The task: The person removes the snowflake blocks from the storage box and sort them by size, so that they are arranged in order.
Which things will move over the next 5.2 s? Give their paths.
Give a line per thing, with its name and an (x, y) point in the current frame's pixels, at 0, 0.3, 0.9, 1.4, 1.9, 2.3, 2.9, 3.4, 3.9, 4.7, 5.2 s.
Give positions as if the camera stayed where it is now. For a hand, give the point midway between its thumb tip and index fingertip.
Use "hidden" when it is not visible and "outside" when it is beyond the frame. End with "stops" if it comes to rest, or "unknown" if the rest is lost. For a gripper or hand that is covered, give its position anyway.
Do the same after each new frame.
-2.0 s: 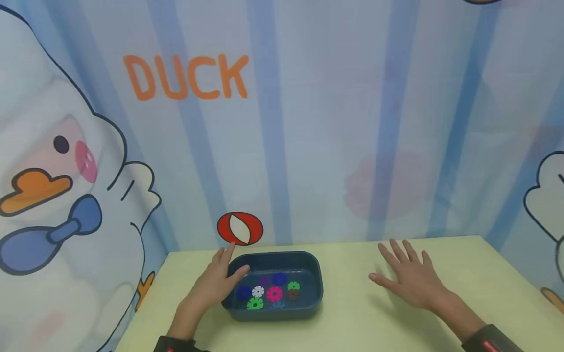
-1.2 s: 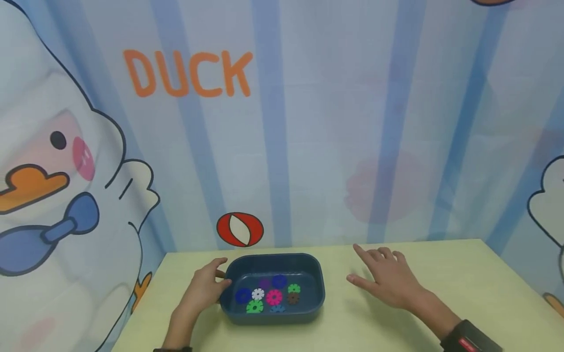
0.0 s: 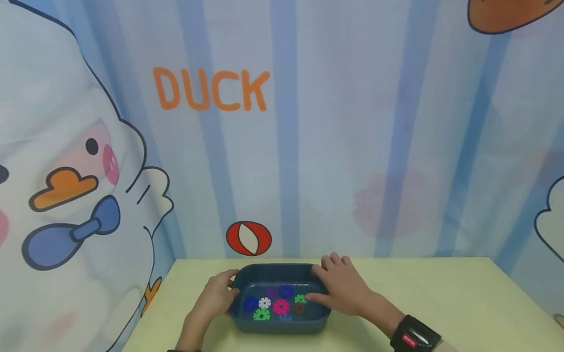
brown snowflake block: (300, 308) (300, 308) hidden hidden (328, 278) (343, 283) (346, 295) stops
right hand: (307, 279) (299, 287) (296, 299) (294, 290) (317, 267) (334, 273) (336, 284) (337, 279) (316, 266) (295, 287) (296, 290)

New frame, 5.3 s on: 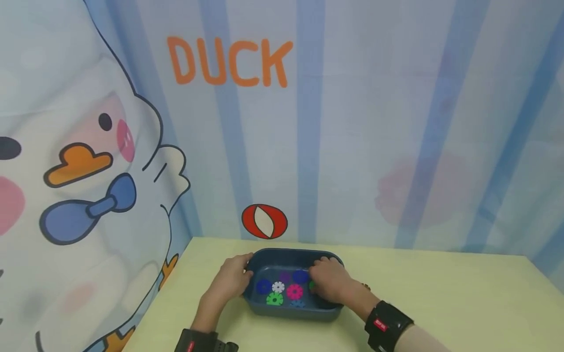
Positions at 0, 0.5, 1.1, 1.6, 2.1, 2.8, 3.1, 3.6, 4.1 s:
small green snowflake block: (313, 286) (312, 280) (326, 261) (358, 263) (376, 277) (379, 290) stops
right hand: (310, 278) (308, 273) (320, 258) (346, 255) (363, 267) (365, 279) (365, 279) (358, 269) (334, 258)

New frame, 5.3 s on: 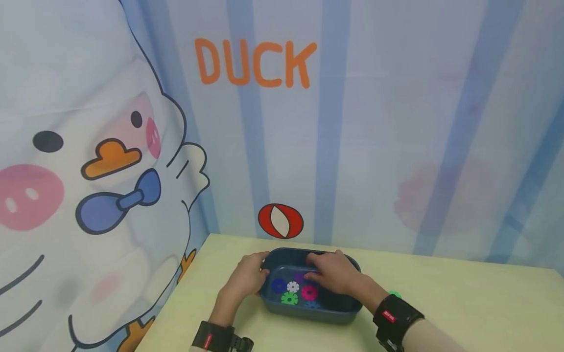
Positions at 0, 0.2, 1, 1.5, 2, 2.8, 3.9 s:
purple snowflake block: (300, 278) (300, 278) hidden hidden hidden (323, 269) (393, 280)
right hand: (304, 264) (302, 263) (297, 273) (300, 273) (300, 270) (320, 264) (381, 270)

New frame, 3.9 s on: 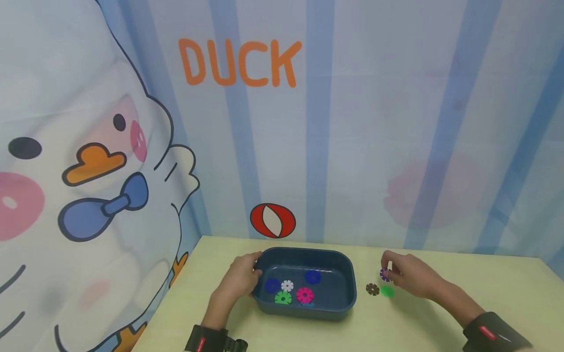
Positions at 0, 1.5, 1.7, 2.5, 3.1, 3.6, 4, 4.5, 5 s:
purple snowflake block: (385, 275) (401, 294) stops
right hand: (373, 266) (378, 271) (367, 266) (326, 260) (304, 264) (290, 270) (284, 272) stops

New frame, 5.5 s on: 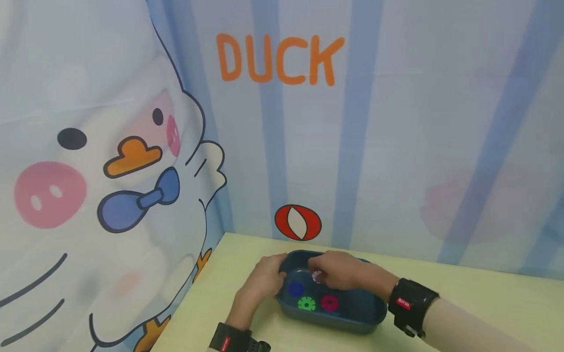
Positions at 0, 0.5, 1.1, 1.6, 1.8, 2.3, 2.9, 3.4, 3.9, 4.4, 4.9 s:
white snowflake block: (317, 277) (361, 264) (406, 275) (435, 292) (443, 299) (453, 314) stops
right hand: (311, 270) (350, 258) (388, 267) (416, 279) (425, 285) (435, 298) (434, 299) (408, 284) (375, 271) (351, 270) (331, 282)

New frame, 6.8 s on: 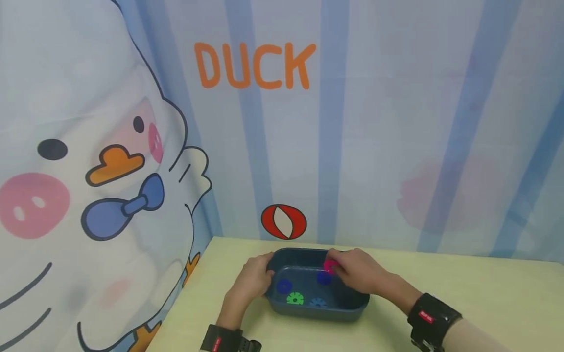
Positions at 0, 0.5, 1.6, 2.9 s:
pink snowflake block: (330, 266) (359, 260) (431, 286) (448, 300)
right hand: (325, 259) (350, 252) (416, 275) (431, 285)

